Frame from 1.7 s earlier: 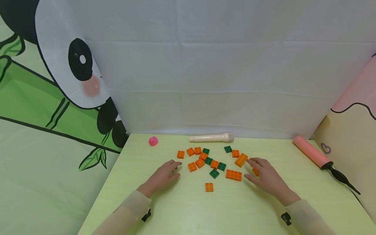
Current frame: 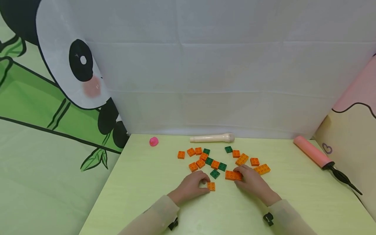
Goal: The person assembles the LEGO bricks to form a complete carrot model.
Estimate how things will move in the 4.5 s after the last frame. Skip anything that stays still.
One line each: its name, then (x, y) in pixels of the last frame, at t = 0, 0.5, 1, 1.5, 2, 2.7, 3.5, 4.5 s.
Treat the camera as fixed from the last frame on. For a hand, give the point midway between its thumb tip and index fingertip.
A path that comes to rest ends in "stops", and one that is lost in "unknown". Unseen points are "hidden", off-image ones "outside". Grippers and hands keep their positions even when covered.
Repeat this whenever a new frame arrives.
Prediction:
long orange brick: (233, 176) (230, 177) (223, 181) (222, 181) (217, 183) (214, 182) stops
right hand: (228, 176) (225, 177) (219, 181) (216, 182) (211, 183) (209, 183) stops

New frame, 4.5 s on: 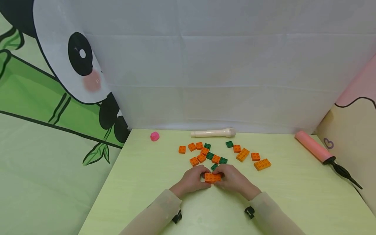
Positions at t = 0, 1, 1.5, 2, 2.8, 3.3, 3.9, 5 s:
long light-orange brick: (263, 164) (263, 164) (263, 164) (263, 164) (263, 165) (264, 166) (260, 168) (228, 175)
right hand: (208, 179) (208, 179) (212, 176) (237, 164) (254, 165) (254, 166) (250, 168) (218, 175)

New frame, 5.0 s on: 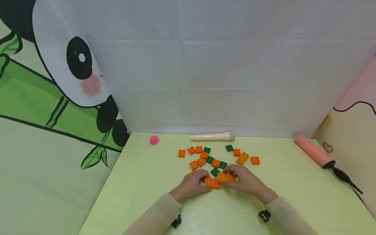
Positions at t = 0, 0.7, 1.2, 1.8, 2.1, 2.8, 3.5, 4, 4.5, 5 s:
right hand: (218, 178) (212, 182) (212, 182) (212, 182) (212, 182) (211, 182) (212, 181) (212, 181) (213, 181) (225, 180)

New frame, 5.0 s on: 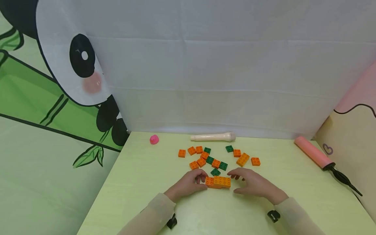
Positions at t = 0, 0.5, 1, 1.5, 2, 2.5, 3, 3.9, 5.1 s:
long light-orange brick: (243, 159) (243, 159) (243, 160) (243, 161) (243, 161) (237, 161) (219, 167) (207, 177) (206, 179)
right hand: (225, 181) (240, 159) (238, 158) (237, 162) (237, 162) (231, 161) (214, 168) (202, 179) (203, 181)

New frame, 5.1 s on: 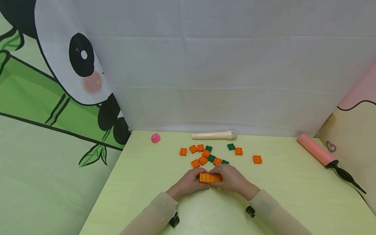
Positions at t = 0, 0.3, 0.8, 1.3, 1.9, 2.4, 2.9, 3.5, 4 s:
small orange square brick: (196, 164) (196, 164) (196, 164) (196, 164) (196, 164) (196, 163) (197, 163) (199, 168) (202, 174)
left hand: (205, 180) (205, 180) (205, 180) (204, 181) (191, 169) (191, 163) (192, 163) (196, 168) (199, 175)

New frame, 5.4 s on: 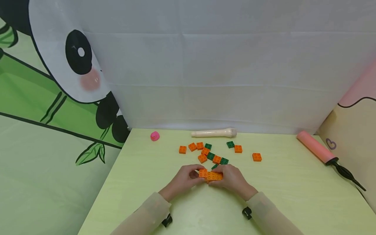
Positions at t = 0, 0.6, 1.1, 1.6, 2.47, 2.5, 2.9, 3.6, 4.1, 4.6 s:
small orange square brick: (257, 157) (257, 157) (257, 157) (257, 157) (257, 157) (257, 157) (257, 157) (258, 158) (254, 163) (243, 167)
right hand: (205, 178) (205, 178) (205, 178) (204, 179) (223, 179) (224, 179) (245, 158) (250, 159) (245, 163) (234, 167)

